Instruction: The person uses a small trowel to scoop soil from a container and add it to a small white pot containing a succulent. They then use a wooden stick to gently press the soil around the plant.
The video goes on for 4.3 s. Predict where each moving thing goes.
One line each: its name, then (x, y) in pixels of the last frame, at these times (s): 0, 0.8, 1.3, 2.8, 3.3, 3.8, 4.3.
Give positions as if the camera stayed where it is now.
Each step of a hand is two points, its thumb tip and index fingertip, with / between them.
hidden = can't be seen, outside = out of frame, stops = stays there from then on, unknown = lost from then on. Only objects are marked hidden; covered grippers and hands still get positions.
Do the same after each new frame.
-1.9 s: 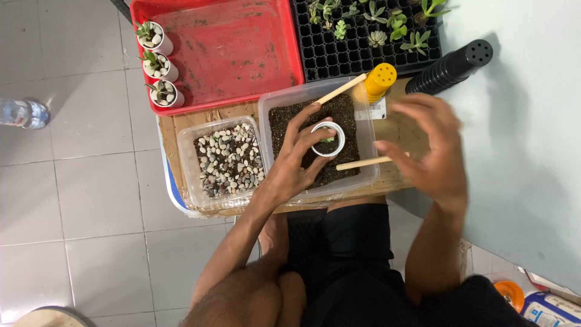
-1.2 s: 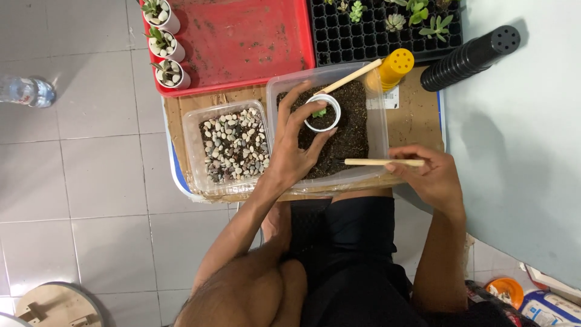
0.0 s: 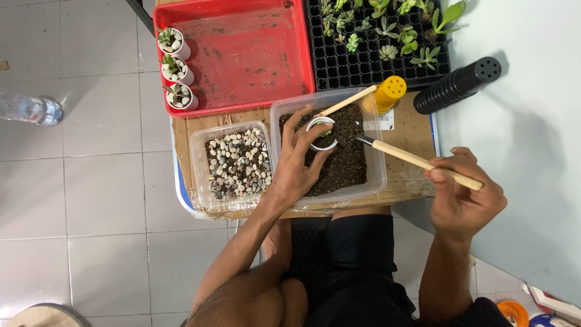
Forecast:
small wooden-handled trowel: (399, 154) (394, 153) (379, 158) (401, 154) (358, 175) (381, 170) (409, 160)
left hand: (331, 148)/(330, 127) (333, 151)/(332, 129) (324, 141)/(319, 120) (332, 150)/(332, 128) (327, 143)/(323, 120) stops
right hand: (436, 168)/(437, 167) (424, 171)/(428, 170) (401, 162)/(398, 160) (434, 173)/(432, 167) (372, 178)/(373, 174) (412, 167)/(407, 170) (454, 161)/(448, 163)

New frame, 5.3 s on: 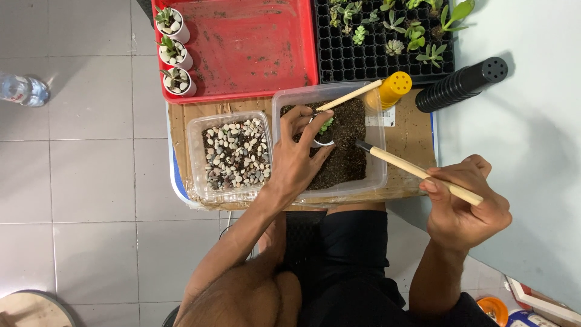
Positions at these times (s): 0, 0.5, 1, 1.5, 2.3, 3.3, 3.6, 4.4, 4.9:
small white pot with succulent: (322, 128) (322, 129) (324, 129) (321, 130) (316, 131) (316, 133) (317, 132) (320, 134) (330, 141)
small wooden-handled trowel: (399, 163) (395, 168) (390, 174) (354, 180) (413, 173) (391, 163) (375, 178) stops
left hand: (332, 144)/(328, 112) (331, 145)/(329, 114) (330, 144)/(326, 113) (334, 142)/(326, 113) (335, 140)/(317, 110) (334, 140)/(315, 111) (334, 139)/(317, 110) (333, 144)/(322, 114) (344, 157)/(321, 108)
right hand: (428, 174)/(431, 178) (419, 181)/(430, 189) (410, 192)/(424, 192) (366, 180)/(365, 181) (467, 175)/(454, 179) (419, 169)/(415, 172) (390, 180)/(393, 170) (309, 147)/(333, 113) (323, 157)/(348, 115)

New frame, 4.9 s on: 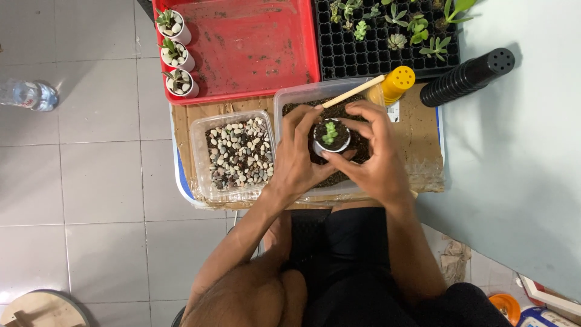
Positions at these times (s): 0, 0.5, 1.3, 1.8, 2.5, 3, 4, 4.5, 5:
small white pot with succulent: (331, 137) (338, 131) (315, 110) (316, 114) (315, 121) (316, 121) (322, 122) (316, 118) (314, 119)
small wooden-handled trowel: (375, 174) (375, 174) (361, 156) (358, 176) (393, 144) (390, 143) (386, 138) (362, 159) (381, 157)
left hand: (347, 153)/(322, 105) (347, 151)/(321, 104) (328, 121)/(298, 82) (331, 124)/(299, 85) (329, 130)/(307, 91) (329, 134)/(308, 91) (330, 136)/(314, 97) (324, 134)/(312, 91) (319, 137)/(310, 92)
right hand: (325, 154)/(349, 111) (376, 175)/(404, 117) (378, 167)/(383, 162) (383, 181)/(383, 179) (439, 147)/(441, 148) (434, 145)/(439, 146) (422, 158)/(431, 155) (384, 164)/(387, 164) (412, 157)/(411, 158)

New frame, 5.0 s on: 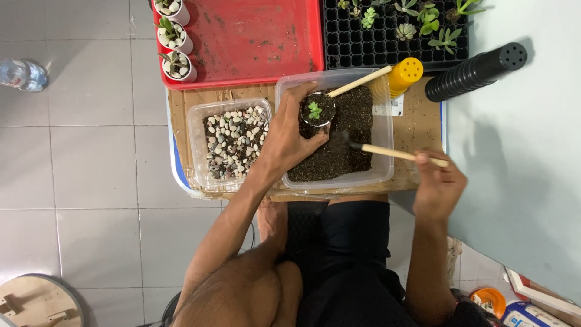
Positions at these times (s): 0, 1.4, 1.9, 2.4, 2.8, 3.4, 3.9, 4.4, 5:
small white pot with succulent: (318, 110) (325, 115) (324, 119) (328, 127) (326, 121) (325, 117) (332, 122) (326, 129) (336, 133)
small wooden-handled trowel: (387, 152) (378, 165) (418, 144) (408, 130) (417, 139) (377, 158) (398, 157) (426, 138) (415, 136)
left hand: (322, 130)/(315, 82) (323, 139)/(324, 85) (328, 141)/(323, 86) (324, 147)/(328, 86) (325, 142)/(324, 82) (328, 140)/(321, 79) (332, 151)/(334, 105) (338, 150)/(341, 113) (336, 156)/(335, 117)
right hand: (416, 153)/(415, 154) (401, 164)/(402, 167) (463, 150)/(458, 151) (447, 143)/(447, 141) (456, 161)/(461, 155) (399, 158)/(401, 160) (435, 158)/(430, 162) (475, 151)/(469, 150) (454, 154)/(455, 152)

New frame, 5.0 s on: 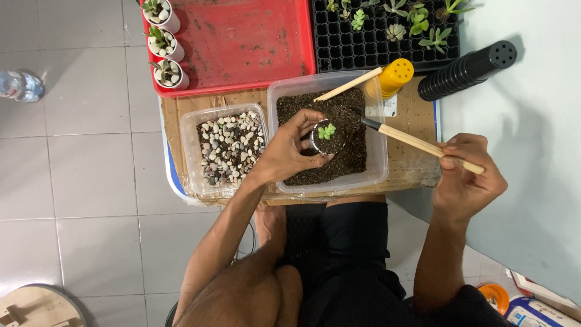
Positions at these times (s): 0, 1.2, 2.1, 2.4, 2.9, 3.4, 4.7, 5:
small white pot with succulent: (328, 137) (316, 135) (319, 133) (321, 137) (320, 135) (325, 137) (319, 143) (316, 139)
small wooden-handled trowel: (406, 138) (397, 138) (406, 149) (418, 140) (407, 144) (408, 139) (408, 137) (372, 146)
left hand: (328, 160)/(326, 121) (333, 154)/(319, 111) (327, 155)/(325, 117) (333, 160)/(331, 122) (331, 155)/(325, 117) (329, 159)/(330, 120) (336, 165)/(329, 122) (334, 158)/(320, 122)
right hand: (444, 156)/(446, 153) (426, 152)/(429, 146) (444, 152)/(443, 152) (464, 155)/(463, 155) (449, 161)/(452, 159) (448, 159)/(452, 155) (444, 156)/(448, 152) (389, 152)/(391, 153)

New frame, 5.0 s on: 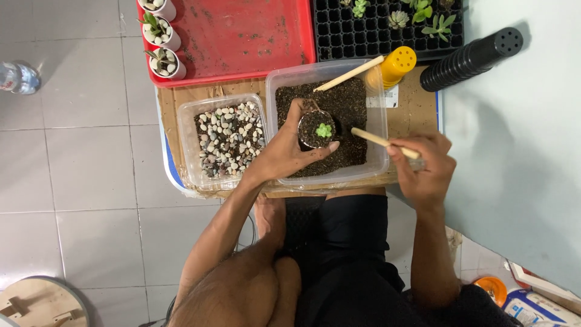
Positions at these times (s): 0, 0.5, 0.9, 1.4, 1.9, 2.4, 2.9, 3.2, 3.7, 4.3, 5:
small white pot with succulent: (317, 130) (324, 128) (321, 128) (323, 129) (324, 132) (325, 132) (323, 134) (319, 129) (319, 118) (317, 125) (322, 126)
small wooden-handled trowel: (374, 138) (375, 151) (423, 132) (403, 133) (407, 133) (400, 135) (398, 132) (396, 132) (359, 159) (388, 151) (397, 137)
left hand: (335, 149)/(320, 112) (333, 146)/(329, 112) (329, 150)/(327, 112) (326, 151)/(324, 111) (330, 154)/(323, 123) (329, 157)/(321, 109) (339, 157)/(336, 117) (335, 146)/(320, 110) (330, 139)/(317, 99) (327, 141)/(324, 102) (332, 146)/(320, 106)
right hand: (391, 144)/(393, 145) (403, 149)/(403, 149) (468, 141)/(462, 140) (446, 152)/(450, 146) (448, 154)/(453, 148) (442, 156)/(444, 152) (440, 153)/(441, 152) (417, 143)/(423, 138) (380, 159)/(380, 160) (422, 150)/(416, 155) (437, 159)/(438, 158)

